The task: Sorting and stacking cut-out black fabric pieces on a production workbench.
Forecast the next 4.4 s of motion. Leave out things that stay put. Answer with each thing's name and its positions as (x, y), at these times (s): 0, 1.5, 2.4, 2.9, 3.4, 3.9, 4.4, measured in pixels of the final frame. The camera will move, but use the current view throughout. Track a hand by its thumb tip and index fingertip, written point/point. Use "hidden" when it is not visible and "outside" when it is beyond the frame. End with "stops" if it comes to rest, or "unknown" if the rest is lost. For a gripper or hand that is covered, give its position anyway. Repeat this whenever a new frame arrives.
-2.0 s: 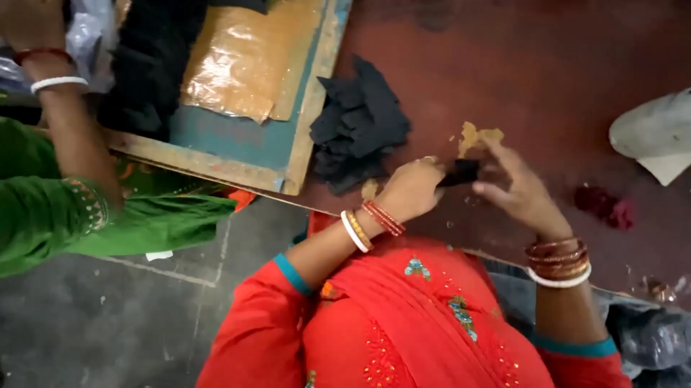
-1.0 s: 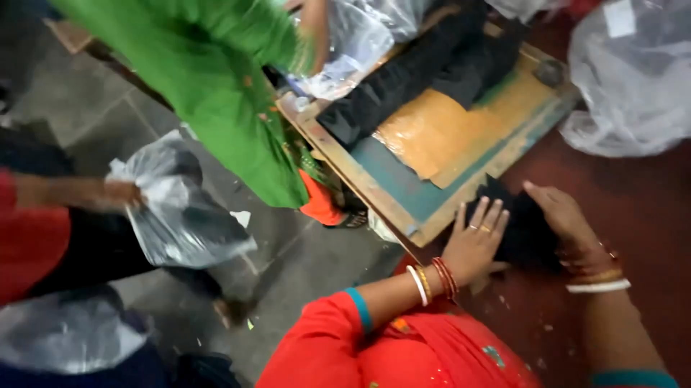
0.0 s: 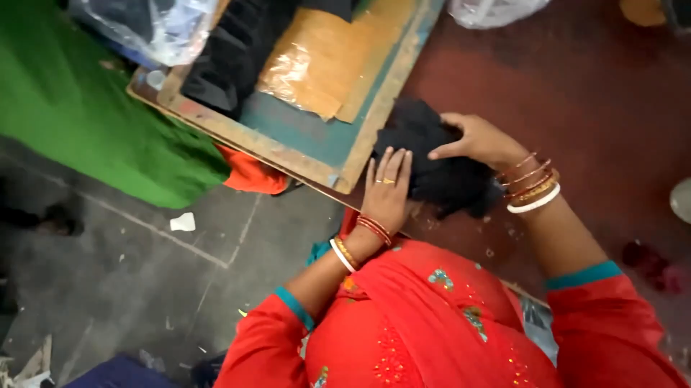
small stack of black fabric pieces: (419, 138) (462, 118) (483, 99) (401, 31) outside outside outside
bunch of black fabric cut-outs: (443, 172) (441, 188) (441, 188) (441, 188) (441, 188) (441, 188) (445, 192)
left hand: (418, 194)/(408, 152) (436, 142)/(430, 88) (457, 123)/(458, 77) (389, 75)/(372, 23) (328, 63)/(303, 20) (345, 29)/outside (423, 172)/(404, 158)
right hand: (433, 159)/(428, 125) (471, 144)/(492, 77) (470, 129)/(508, 69) (406, 67)/(428, 20) (331, 3)/outside outside (504, 184)/(512, 153)

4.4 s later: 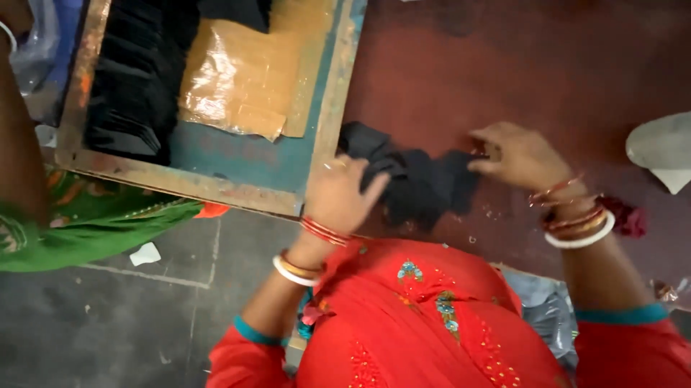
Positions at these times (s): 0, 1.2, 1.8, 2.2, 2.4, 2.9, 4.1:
bunch of black fabric cut-outs: (416, 181) (377, 163) (365, 154) (369, 163) (368, 167) (383, 180) (365, 129)
left hand: (386, 179)/(363, 166) (421, 219)/(415, 203) (365, 210)/(341, 188) (366, 211)/(367, 203) (367, 213)/(370, 202) (379, 213)/(370, 199) (341, 161)/(331, 113)
right hand: (473, 167)/(475, 132) (447, 220)/(437, 199) (376, 160)/(369, 118) (383, 185)/(367, 134) (381, 192)/(381, 139) (385, 203)/(389, 165) (358, 161)/(362, 122)

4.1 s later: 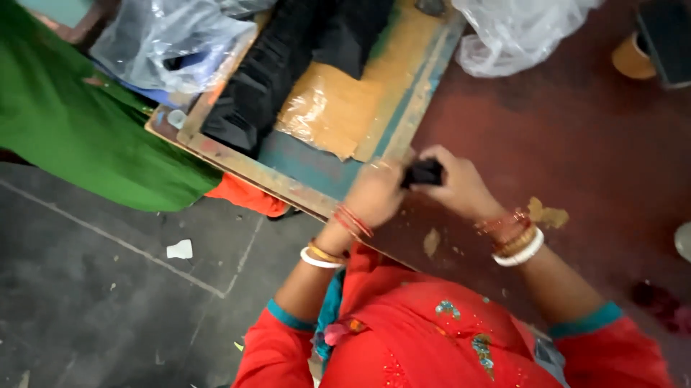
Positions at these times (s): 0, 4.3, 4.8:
right hand: (416, 193)/(427, 163) (570, 239)/(568, 233) (565, 240)/(562, 233)

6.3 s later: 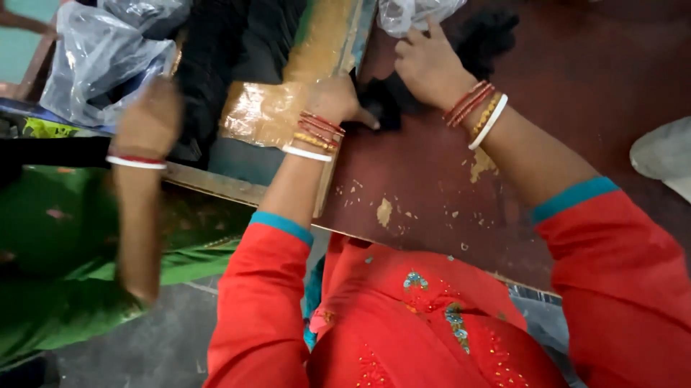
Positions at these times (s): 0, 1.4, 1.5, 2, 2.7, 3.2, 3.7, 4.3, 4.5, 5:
pile of black fabric cut-outs: (383, 99) (396, 86) (392, 89) (427, 172) (451, 196) (459, 209) (440, 212) (431, 197) (432, 191) (433, 177)
left hand: (376, 120)/(340, 73) (385, 107)/(360, 71) (385, 110)/(363, 74) (400, 184)/(416, 170) (427, 225)/(411, 160) (430, 226)/(426, 186) (407, 228)/(414, 188) (393, 233)/(392, 178) (408, 211)/(389, 164) (419, 188)/(386, 171)
right hand: (405, 70)/(406, 66) (420, 77)/(415, 52) (419, 70)/(415, 47) (429, 132)/(425, 109) (441, 175)/(436, 146) (461, 206)/(470, 170) (437, 218)/(454, 180) (448, 219)/(462, 177) (459, 218)/(475, 176) (403, 138)/(410, 103)

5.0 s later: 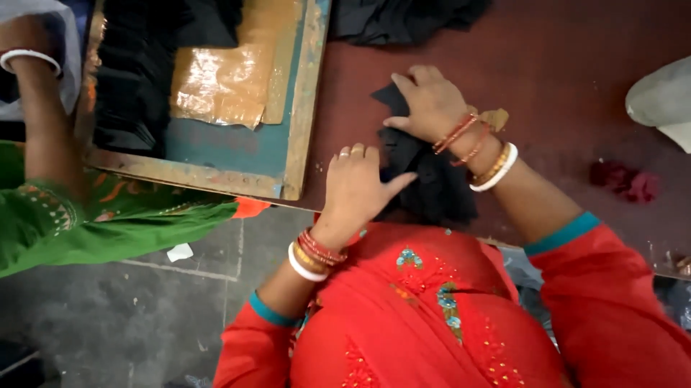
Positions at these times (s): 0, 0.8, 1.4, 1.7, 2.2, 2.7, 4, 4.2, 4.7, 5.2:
pile of black fabric cut-outs: (426, 162) (434, 180) (451, 211) (453, 206) (468, 109) (450, 142) (460, 134) (466, 126) (458, 103) (475, 104)
left hand: (412, 175)/(375, 158) (427, 224)/(388, 175) (423, 244)/(410, 196) (415, 222)/(422, 177) (431, 143)/(442, 79) (400, 209)/(399, 175) (440, 205)/(433, 179) (460, 187)/(458, 128) (427, 141)/(434, 74) (436, 124)/(444, 51)
right hand: (391, 117)/(395, 76) (407, 156)/(400, 112) (460, 239)/(468, 183) (464, 238)/(462, 180) (463, 155)/(474, 95) (448, 213)/(449, 173) (506, 143)/(508, 126) (489, 141)/(494, 111) (456, 162)/(457, 112) (609, 172)/(609, 158)

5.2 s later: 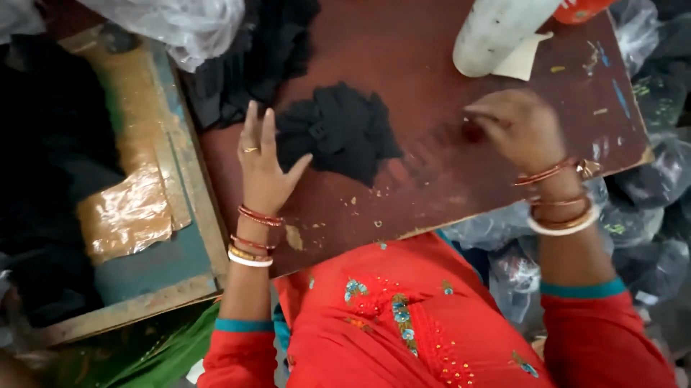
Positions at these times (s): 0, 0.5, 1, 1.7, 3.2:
dark maroon cloth scrap: (473, 127) (403, 167) (367, 197) (348, 192) (363, 172)
left hand: (314, 162)/(273, 110) (380, 175)/(381, 151) (369, 186)/(357, 175) (343, 178)/(337, 171) (368, 179)/(359, 161)
right hand: (469, 124)/(462, 113) (425, 151)/(417, 146) (399, 180)/(392, 171) (370, 199)/(368, 147) (378, 163)/(384, 148)

